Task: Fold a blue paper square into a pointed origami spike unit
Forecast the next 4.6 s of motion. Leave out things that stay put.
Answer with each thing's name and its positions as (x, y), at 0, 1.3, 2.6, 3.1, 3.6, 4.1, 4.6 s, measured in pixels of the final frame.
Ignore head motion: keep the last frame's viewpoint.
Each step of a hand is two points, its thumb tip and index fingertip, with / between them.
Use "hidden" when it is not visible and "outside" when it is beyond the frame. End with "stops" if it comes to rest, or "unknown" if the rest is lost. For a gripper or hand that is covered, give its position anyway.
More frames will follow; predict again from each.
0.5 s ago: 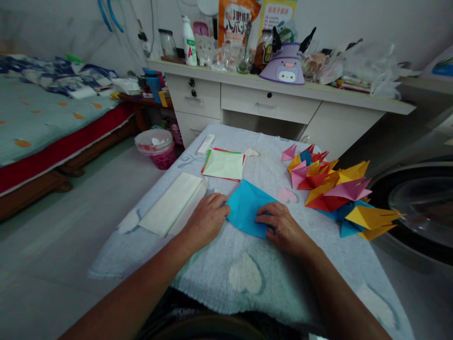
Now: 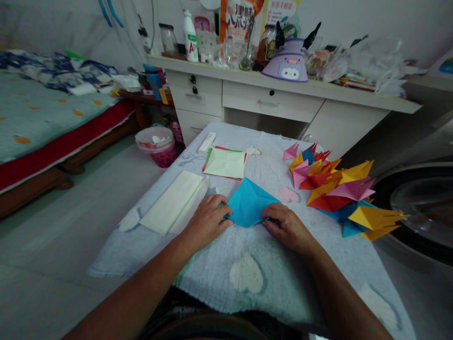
left hand: (231, 221)/(231, 218) (230, 214)/(228, 212) (247, 239)/(255, 226) (248, 238)/(256, 225) (248, 238)/(257, 224) (239, 235)/(247, 224) (225, 214)/(225, 218)
right hand: (264, 221)/(260, 223) (262, 217)/(269, 223) (264, 215)/(268, 218) (267, 214)/(269, 220) (262, 217)/(253, 217) (256, 220)/(249, 218) (252, 218)/(249, 215)

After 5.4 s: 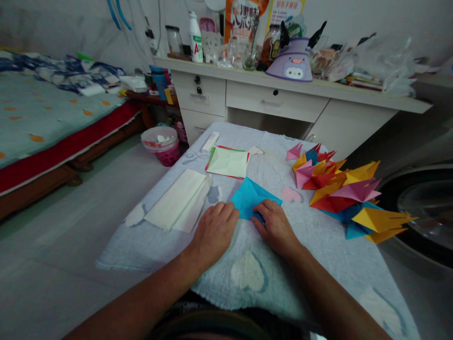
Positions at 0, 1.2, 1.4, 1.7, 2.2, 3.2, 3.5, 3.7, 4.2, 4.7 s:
left hand: (231, 218)/(235, 219) (238, 251)/(236, 223) (235, 251)/(234, 224) (246, 251)/(249, 233) (242, 241)/(239, 219) (242, 242)/(242, 218) (242, 242)/(242, 218) (241, 242)/(242, 219) (240, 242)/(242, 219) (246, 228)/(255, 206)
right hand: (253, 217)/(252, 214) (253, 217)/(252, 214) (253, 217)/(252, 214) (254, 217)/(252, 213) (251, 228)/(241, 214) (261, 242)/(257, 222) (269, 246)/(265, 224) (274, 249)/(270, 226) (280, 232)/(278, 231) (267, 222)/(270, 219)

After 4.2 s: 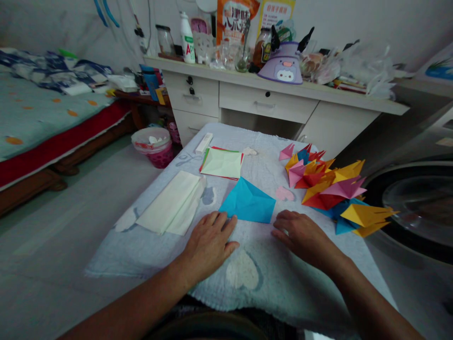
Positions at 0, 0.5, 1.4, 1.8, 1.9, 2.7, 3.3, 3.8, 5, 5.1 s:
left hand: (236, 242)/(237, 219) (240, 228)/(249, 206) (239, 233)/(241, 236) (226, 217)/(229, 220) (226, 217)/(228, 221) (225, 218)/(227, 221) (226, 215)/(226, 218) (237, 224)/(241, 226) (242, 236)/(250, 225) (242, 236)/(251, 225)
right hand: (274, 231)/(272, 230) (262, 221)/(264, 218) (277, 215)/(269, 208) (268, 227)/(256, 224) (268, 230)/(254, 226) (276, 226)/(265, 223) (261, 216)/(266, 221) (260, 216)/(266, 221) (265, 214)/(263, 207) (264, 216)/(259, 210)

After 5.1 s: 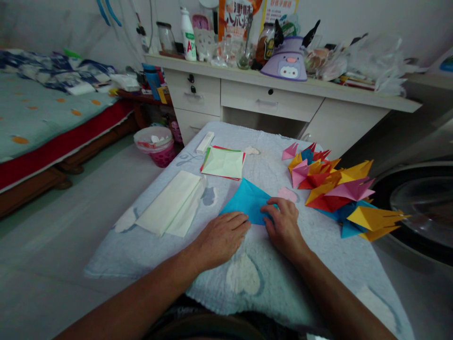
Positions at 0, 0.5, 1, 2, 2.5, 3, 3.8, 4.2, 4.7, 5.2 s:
left hand: (243, 238)/(252, 227) (235, 235)/(239, 228) (220, 233)/(219, 226) (240, 236)/(241, 229) (239, 236)/(240, 231) (238, 235)/(242, 230) (230, 224)/(234, 228) (234, 229)/(239, 231) (235, 229)/(237, 232) (241, 237)/(241, 240)
right hand: (266, 217)/(260, 211) (254, 227)/(248, 223) (252, 228)/(248, 223) (254, 248)/(250, 224) (275, 249)/(270, 229) (281, 232)/(281, 231) (279, 221)/(273, 222) (282, 219)/(278, 221) (269, 229)/(271, 220) (261, 226)/(257, 210)

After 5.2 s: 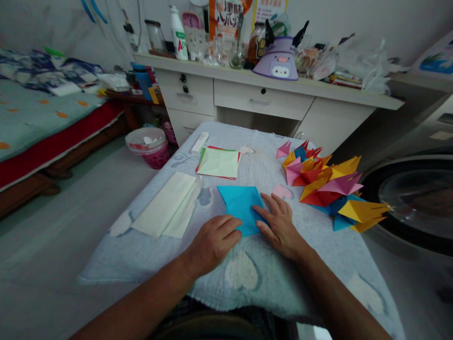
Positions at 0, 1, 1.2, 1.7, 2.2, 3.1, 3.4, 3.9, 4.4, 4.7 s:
left hand: (238, 235)/(238, 238) (237, 233)/(237, 237) (236, 235)/(238, 236) (232, 240)/(236, 232) (234, 232)/(238, 233) (235, 222)/(226, 229) (233, 231)/(232, 230) (235, 224)/(227, 230) (231, 221)/(226, 226) (231, 221)/(225, 226)
right hand: (258, 224)/(253, 208) (265, 237)/(263, 217) (265, 229)/(260, 222) (270, 231)/(263, 225) (268, 228)/(265, 229) (267, 225)/(266, 229) stops

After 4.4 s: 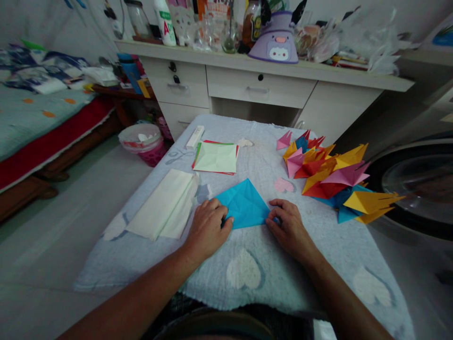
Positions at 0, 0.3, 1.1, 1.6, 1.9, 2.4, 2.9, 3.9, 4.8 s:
left hand: (231, 218)/(226, 223) (231, 218)/(225, 223) (231, 217)/(225, 222) (230, 216)/(225, 222) (230, 216)/(225, 221) (231, 216)/(232, 207) (241, 233)/(249, 222) (245, 246)/(252, 224) (247, 253)/(256, 229)
right hand: (268, 219)/(268, 222) (268, 219)/(269, 223) (268, 219)/(268, 222) (268, 219)/(269, 223) (268, 219)/(269, 223) (268, 220)/(269, 222) (272, 218)/(273, 220) (276, 223)/(273, 220) (275, 218)/(272, 220)

